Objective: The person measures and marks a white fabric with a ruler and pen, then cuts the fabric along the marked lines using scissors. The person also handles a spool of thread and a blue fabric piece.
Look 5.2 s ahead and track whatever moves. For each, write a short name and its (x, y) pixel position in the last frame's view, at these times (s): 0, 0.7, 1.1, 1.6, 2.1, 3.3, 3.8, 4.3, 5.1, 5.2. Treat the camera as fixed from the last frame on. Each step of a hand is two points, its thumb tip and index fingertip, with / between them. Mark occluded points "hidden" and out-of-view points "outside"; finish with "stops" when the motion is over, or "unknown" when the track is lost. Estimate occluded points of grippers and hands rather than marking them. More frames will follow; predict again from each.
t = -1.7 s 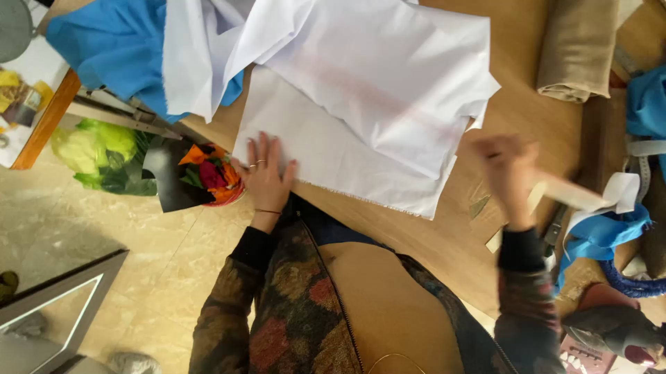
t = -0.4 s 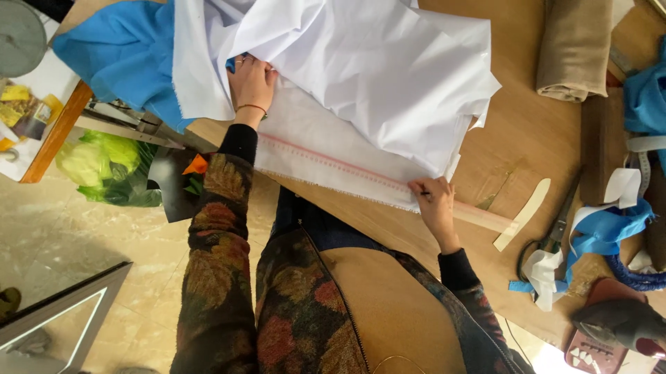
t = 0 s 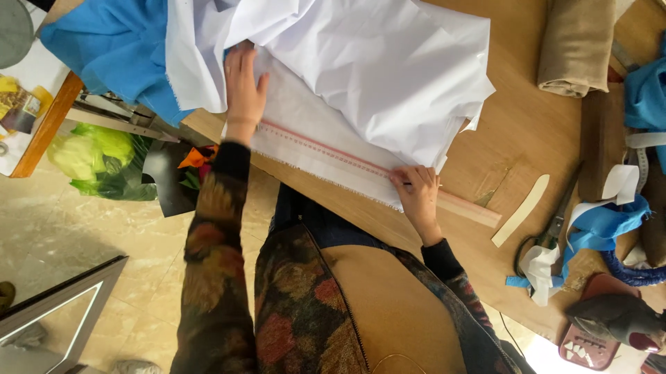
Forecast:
thin black pen: (407, 184) (403, 198) (407, 204) (440, 229) (439, 230) (432, 226) (433, 226) (431, 226) (432, 224) (435, 230)
left hand: (264, 75)/(256, 55) (279, 167)/(266, 141) (274, 168)/(264, 143) (271, 167)/(263, 142) (271, 167)/(263, 140) (265, 171)/(261, 140) stops
right hand: (392, 177)/(395, 173) (384, 197)/(388, 180) (382, 196)/(396, 179) (427, 210)/(452, 205) (426, 211)/(451, 206) (422, 206)/(445, 202) (424, 206)/(443, 203) (424, 207)/(442, 203) (422, 204)/(443, 202) (434, 209)/(454, 205)

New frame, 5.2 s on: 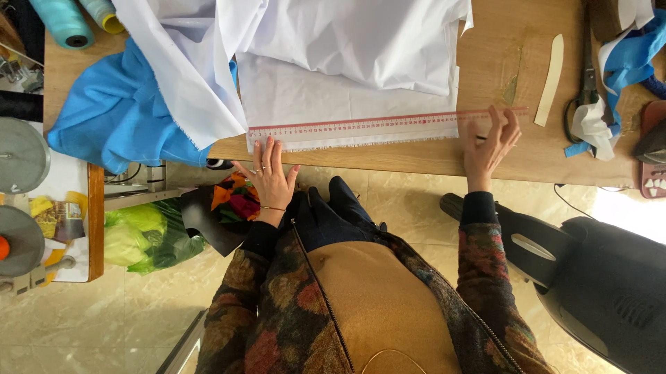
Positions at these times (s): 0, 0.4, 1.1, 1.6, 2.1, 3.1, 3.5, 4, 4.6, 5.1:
thin black pen: (482, 138) (345, 128) (259, 120) (382, 110) (266, 121) (288, 159) (278, 163) hidden hidden hidden
left hand: (301, 166)/(280, 141) (311, 161)/(297, 135) (320, 175)/(303, 142) (315, 173)/(306, 136) (316, 173)/(302, 144) (291, 139)/(317, 136) (296, 144)/(322, 137) stops
right hand: (473, 119)/(489, 106) (360, 104)/(340, 116) (248, 123)/(249, 124) (371, 112)/(373, 116) (259, 124)/(259, 125) (284, 162)/(279, 158) (270, 163)/(265, 159) (343, 162)/(335, 159) (354, 159)/(341, 151) (307, 174)/(296, 155)

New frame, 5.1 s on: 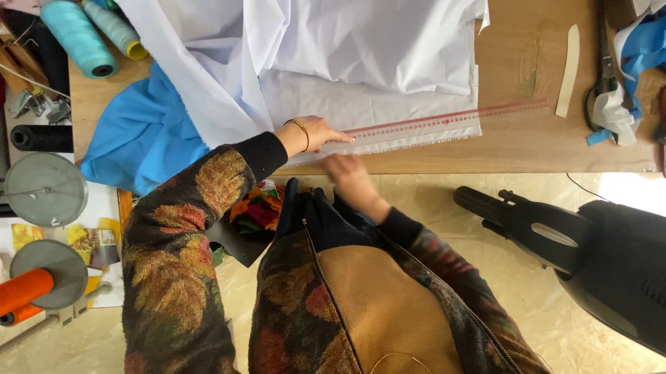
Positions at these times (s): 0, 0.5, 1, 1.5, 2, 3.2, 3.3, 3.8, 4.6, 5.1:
clear ruler with red markings: (412, 128) (411, 128) (414, 128) (411, 130) (413, 130) (412, 130) (412, 130) (412, 129) (413, 129) (406, 110)
thin black pen: hidden (444, 139) (434, 136) (423, 125) (426, 120) (419, 110) (419, 111) (417, 112) (422, 126) (434, 111)
left hand: (318, 151)/(350, 140) (317, 153)/(351, 143) (345, 149)/(353, 142) (362, 176)/(355, 142) (371, 176)/(357, 141) (375, 180)/(371, 144) (375, 180)/(370, 143) (375, 180)/(370, 143) (370, 178)/(366, 143) (358, 163)/(340, 127)
right hand: (333, 181)/(323, 164) (440, 140)/(434, 135) (435, 133)/(425, 130) (421, 120)/(415, 119) (420, 115)/(420, 117) (409, 109)/(413, 112) (409, 109)/(412, 112) (406, 110)/(411, 114) (406, 144)/(412, 127) (411, 119)/(424, 112)

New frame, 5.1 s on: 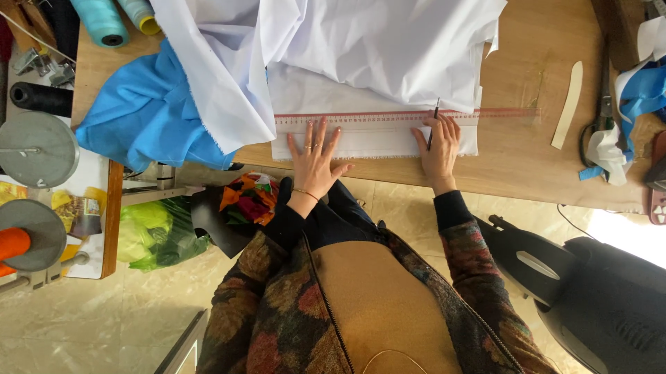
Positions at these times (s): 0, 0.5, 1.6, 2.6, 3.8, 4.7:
thin black pen: (434, 124) (430, 123) (431, 124) (431, 125) (283, 99) (414, 103)
right hand: (411, 129)/(424, 123) (409, 131)/(421, 126) (412, 128)/(422, 126) (412, 128)/(422, 127) (276, 104)/(276, 103) (407, 107)/(407, 107)

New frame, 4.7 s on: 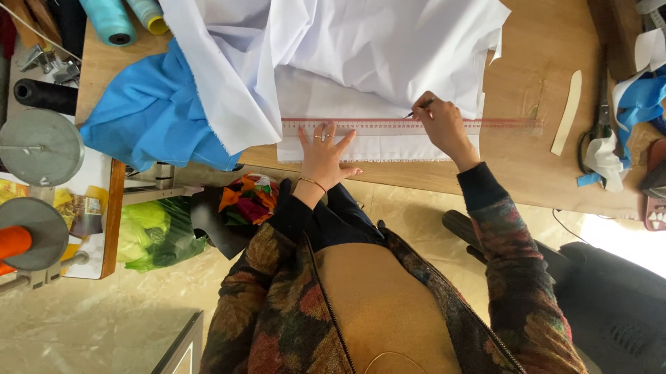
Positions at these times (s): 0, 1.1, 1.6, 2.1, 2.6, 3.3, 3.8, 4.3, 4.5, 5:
thin black pen: (419, 108) (288, 103) (408, 110) (300, 120) (277, 96) (412, 145) (412, 154) (412, 155) (427, 159) (426, 109)
right hand: (413, 111)/(412, 112) (283, 108)/(283, 107) (398, 111)/(401, 115) (308, 123)/(300, 120) (272, 99)/(263, 97) (409, 142)/(406, 132) (410, 140)/(407, 132) (410, 138)/(408, 131) (422, 151)/(427, 128) (413, 105)/(409, 110)

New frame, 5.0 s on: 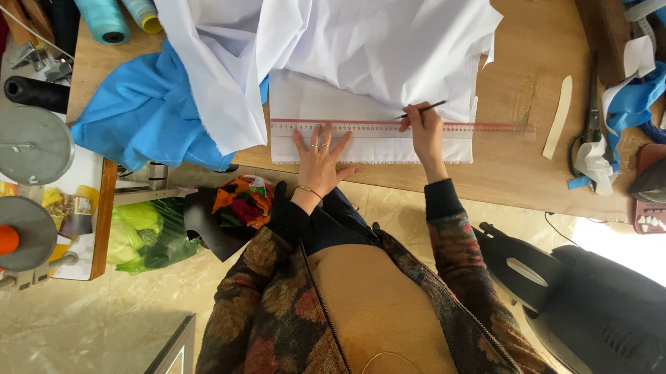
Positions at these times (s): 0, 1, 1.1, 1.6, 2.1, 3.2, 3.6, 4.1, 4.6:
clear ruler with red markings: (404, 129) (405, 129) (404, 129) (405, 133) (403, 150) stops
thin black pen: (420, 110) (412, 110) (413, 110) (431, 134) (431, 151) stops
left hand: (359, 169)/(350, 133) (359, 169)/(351, 133) (359, 169)/(351, 133) (359, 175)/(351, 139) (359, 188)/(353, 152) stops
right hand: (407, 106)/(404, 111) (400, 106)/(400, 114) (400, 106)/(400, 115) (423, 127)/(413, 123) (426, 144)/(417, 141) stops

